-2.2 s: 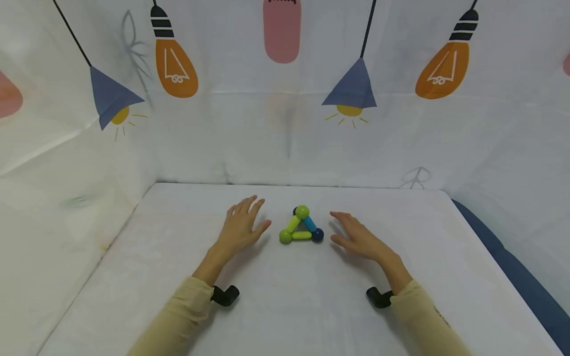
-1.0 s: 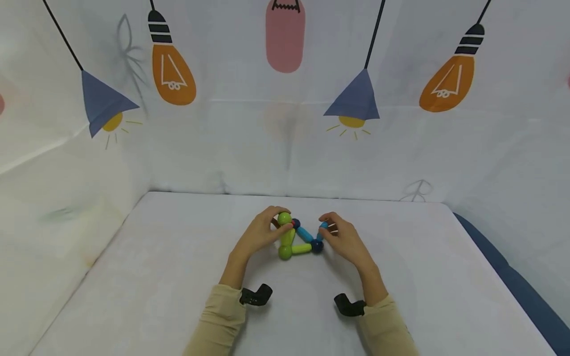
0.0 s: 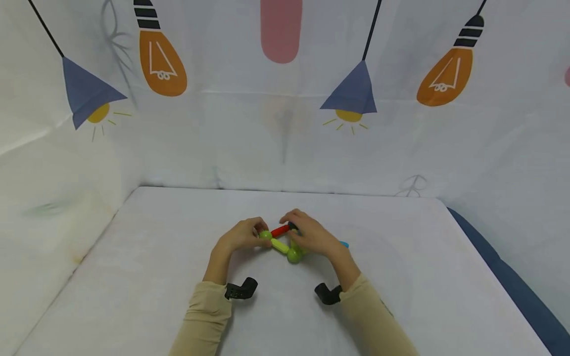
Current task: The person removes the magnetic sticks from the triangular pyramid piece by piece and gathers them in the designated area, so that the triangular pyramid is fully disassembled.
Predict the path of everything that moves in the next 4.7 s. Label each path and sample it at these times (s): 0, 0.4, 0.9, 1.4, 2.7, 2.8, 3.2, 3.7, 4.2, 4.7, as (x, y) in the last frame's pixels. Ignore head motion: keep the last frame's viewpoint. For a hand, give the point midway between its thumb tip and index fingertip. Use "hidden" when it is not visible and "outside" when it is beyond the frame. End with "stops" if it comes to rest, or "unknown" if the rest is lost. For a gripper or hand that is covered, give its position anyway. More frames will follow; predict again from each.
green magnetic ball: (265, 235) (265, 239) (266, 239) (268, 242) (270, 216) (274, 208) (276, 202) (269, 205) stops
green magnetic ball: (294, 255) (295, 257) (295, 258) (300, 256) (298, 253) (299, 252) (306, 250) (301, 257) stops
dark blue magnetic ball: (293, 226) hidden hidden hidden (303, 226) stops
lime green magnetic stick: (280, 246) (280, 248) (281, 248) (284, 249) (283, 253) (284, 252) (285, 252) stops
light blue magnetic stick: (344, 244) (344, 244) (341, 246) (350, 251) (349, 251) (349, 251) (349, 251) (357, 252) hidden hidden
left hand: (269, 240) (268, 243) (269, 243) (271, 247) (273, 221) (277, 211) (277, 203) (280, 221) (293, 261) (289, 262)
right hand: (287, 231) (275, 237) (277, 237) (284, 231) (283, 258) (284, 258) (293, 257) (300, 260) stops

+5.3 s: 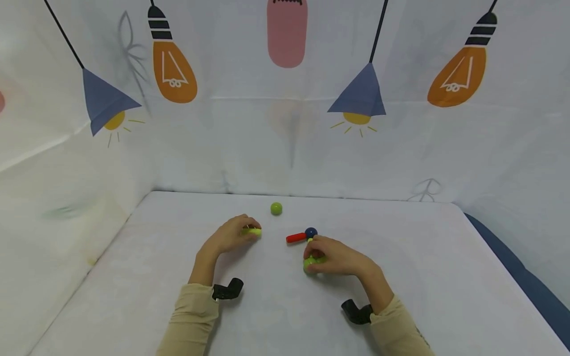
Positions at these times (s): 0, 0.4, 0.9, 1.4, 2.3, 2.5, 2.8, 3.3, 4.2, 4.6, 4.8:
green magnetic ball: (310, 264) (310, 265) (311, 267) (313, 277) (318, 283) stops
dark blue magnetic ball: (311, 233) (311, 233) (311, 233) (308, 242) (305, 247) (305, 247) (305, 247) (305, 247) (303, 248) (293, 253) (293, 254)
lime green magnetic stick: (310, 240) (310, 240) (310, 240) (310, 257) (310, 264) (310, 264) (310, 264) (310, 264) (310, 264) (305, 269) (304, 269)
lime green magnetic stick: (320, 260) (320, 260) (324, 261) (326, 267) stops
red magnetic stick: (296, 237) (296, 237) (296, 237) (297, 245) (292, 246) (288, 247) (266, 240) (249, 238) stops
light blue magnetic stick: hidden hidden (324, 238) (321, 246) stops
left hand: (258, 237) (255, 237) (256, 235) (303, 248) (297, 251) (292, 251) (270, 246) (253, 243) (308, 252) (300, 259) (298, 261)
right hand: (308, 269) (309, 270) (316, 239) (315, 249) stops

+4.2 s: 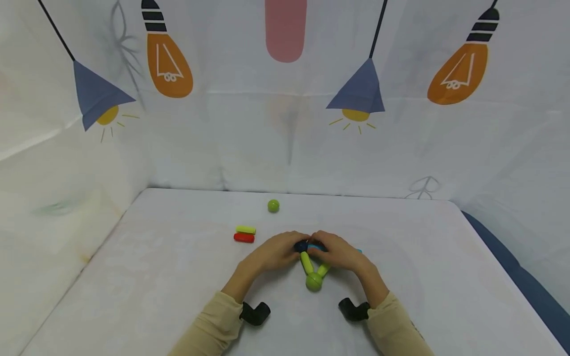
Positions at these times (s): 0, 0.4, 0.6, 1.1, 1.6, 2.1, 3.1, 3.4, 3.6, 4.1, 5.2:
green magnetic ball: (313, 282) (313, 282) (313, 282) (313, 282) (316, 281) (314, 275) (311, 263) stops
dark blue magnetic ball: (301, 246) (291, 251) (290, 252) (290, 252) (292, 248) (296, 213) (290, 208) stops
lime green magnetic stick: (306, 263) (302, 267) (302, 268) (300, 265) (302, 262) (299, 269) (302, 262) (294, 260) (294, 260) (284, 260) (245, 242)
lime green magnetic stick: (322, 270) (322, 270) (322, 270) hidden hidden hidden hidden (318, 258) (318, 258) hidden (320, 256)
light blue magnetic stick: (314, 247) (315, 244) (314, 245) (316, 244) (317, 243) (318, 244) (321, 238) stops
left hand: (306, 250) (297, 258) (296, 259) (296, 258) (298, 251) (301, 217) (306, 251) (300, 264) (299, 267) (287, 267) (247, 247)
right hand: (308, 251) (310, 250) (310, 249) (299, 267) (303, 270) (297, 276) (304, 269) (302, 269) (302, 269) (304, 268) (309, 265)

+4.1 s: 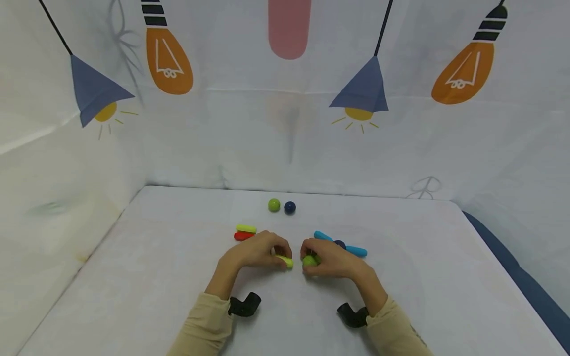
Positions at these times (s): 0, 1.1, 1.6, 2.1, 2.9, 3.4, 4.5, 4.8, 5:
green magnetic ball: (309, 262) (308, 263) (305, 261) (303, 256) (280, 228) (256, 204) stops
lime green magnetic stick: (285, 261) (245, 243) stops
lime green magnetic stick: hidden (321, 257) (319, 256) (316, 255) (315, 257) (311, 258) (307, 263) (302, 269) (302, 274)
left hand: (288, 268) (247, 246) (268, 244) (308, 263) (284, 232) (259, 206) (291, 227) (303, 251) (305, 258)
right hand: (304, 269) (310, 266) (314, 262) (312, 261) (311, 263) (306, 263) (301, 270) (297, 277) (295, 281)

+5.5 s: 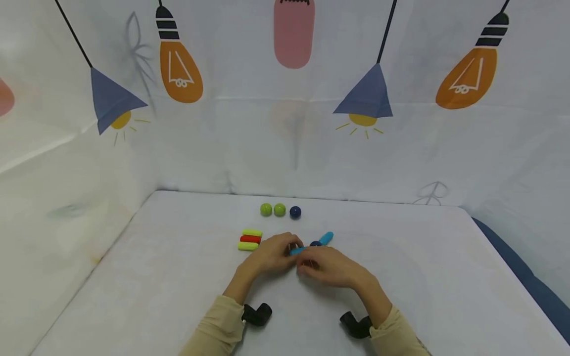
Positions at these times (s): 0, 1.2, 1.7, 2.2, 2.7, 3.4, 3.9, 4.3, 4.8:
dark blue magnetic ball: (315, 244) (316, 251) (317, 252) (318, 253) (317, 253) (317, 253) (313, 262) stops
light blue magnetic stick: (297, 251) (301, 257) (291, 255) (255, 252) (249, 254) (251, 254) (244, 251) stops
light blue magnetic stick: (326, 238) (303, 242) (303, 244) (303, 245) (303, 245) (304, 244) (300, 255) (299, 257) (288, 255)
left hand: (300, 257) (302, 263) (296, 262) (256, 257) (249, 257) (253, 251) (303, 261) (303, 262) (292, 263)
right hand: (300, 274) (316, 256) (317, 256) (317, 256) (317, 256) (317, 257) (312, 266) stops

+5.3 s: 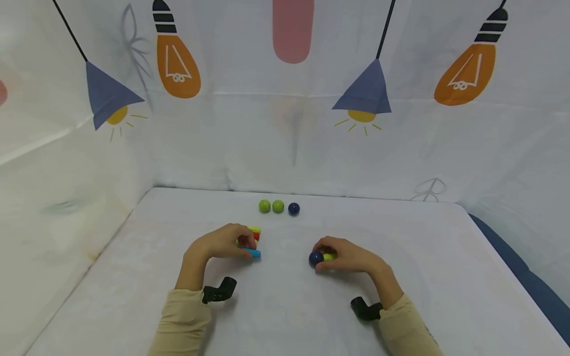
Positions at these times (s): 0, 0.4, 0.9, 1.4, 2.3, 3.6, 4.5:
dark blue magnetic ball: (316, 259) (321, 259) (323, 259) (313, 258) (313, 230) (308, 215) (308, 215)
lime green magnetic stick: (330, 257) (334, 257) (339, 258) (327, 260) (332, 268) (321, 258) (289, 248)
left hand: (252, 257) (247, 259) (246, 258) (312, 258) (317, 235) (316, 237) (291, 252)
right hand: (316, 265) (322, 265) (334, 265) (325, 269) (329, 272) (327, 260) (319, 258)

